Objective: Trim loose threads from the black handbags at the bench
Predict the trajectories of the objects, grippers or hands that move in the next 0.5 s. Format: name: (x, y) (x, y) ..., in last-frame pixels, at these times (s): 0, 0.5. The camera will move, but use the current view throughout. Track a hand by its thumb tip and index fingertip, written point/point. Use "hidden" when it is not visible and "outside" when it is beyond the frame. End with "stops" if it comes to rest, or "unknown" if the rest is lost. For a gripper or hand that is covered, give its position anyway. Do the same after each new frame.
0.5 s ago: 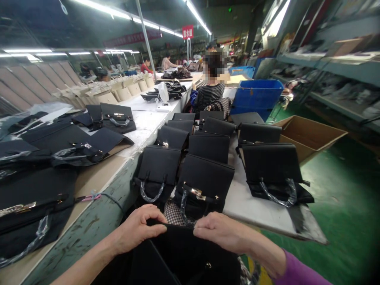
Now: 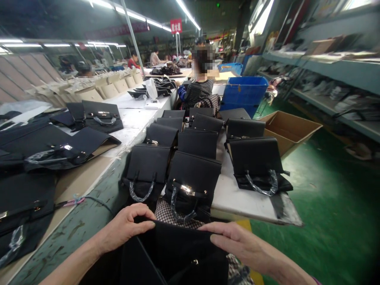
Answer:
right hand: (210, 237)/(196, 233) (207, 239)/(195, 242)

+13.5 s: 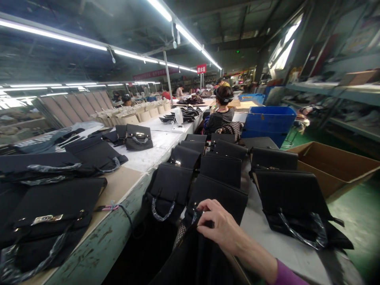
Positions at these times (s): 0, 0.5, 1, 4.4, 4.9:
black handbag: (197, 261) (173, 282) outside hidden outside
right hand: (201, 226)/(201, 232) (190, 228)/(196, 237) (185, 227)/(189, 234) unknown

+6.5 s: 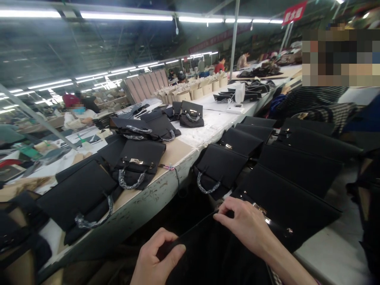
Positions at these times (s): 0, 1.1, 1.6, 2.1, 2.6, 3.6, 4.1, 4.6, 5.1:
black handbag: (214, 255) (216, 249) (221, 238) (235, 240) (241, 242) (235, 237) (234, 239) (234, 237) (234, 235)
left hand: (184, 244)/(180, 251) (194, 236)/(184, 250) (215, 221)/(214, 224) (218, 221)/(213, 225) (222, 226)/(217, 231) (218, 222)/(213, 227) stops
right hand: (219, 212)/(223, 219) (221, 215)/(224, 220) (236, 224)/(238, 227) (255, 226)/(253, 225) (248, 224)/(251, 226) (247, 227)/(256, 226) (257, 229)/(257, 228) (248, 219)/(244, 217) (246, 212)/(248, 218)

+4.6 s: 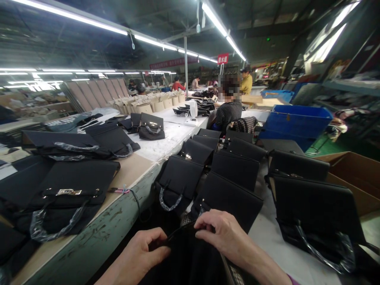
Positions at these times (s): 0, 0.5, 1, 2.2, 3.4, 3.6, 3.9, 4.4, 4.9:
black handbag: (188, 260) (187, 258) (180, 263) (190, 255) (182, 260) (182, 259) (181, 258) (181, 257) (184, 255)
left hand: (170, 249)/(167, 254) (170, 249)/(166, 255) (163, 249)/(168, 248) (167, 250)/(173, 248) (167, 241)/(169, 245) (168, 237)/(170, 244) (168, 234)/(165, 245) (174, 230)/(179, 238) (182, 236)/(183, 231)
right hand: (199, 233)/(196, 232) (197, 225)/(199, 232) (194, 227)/(196, 235) (204, 227)/(202, 233) (197, 225)/(194, 220) (198, 225)/(195, 221) stops

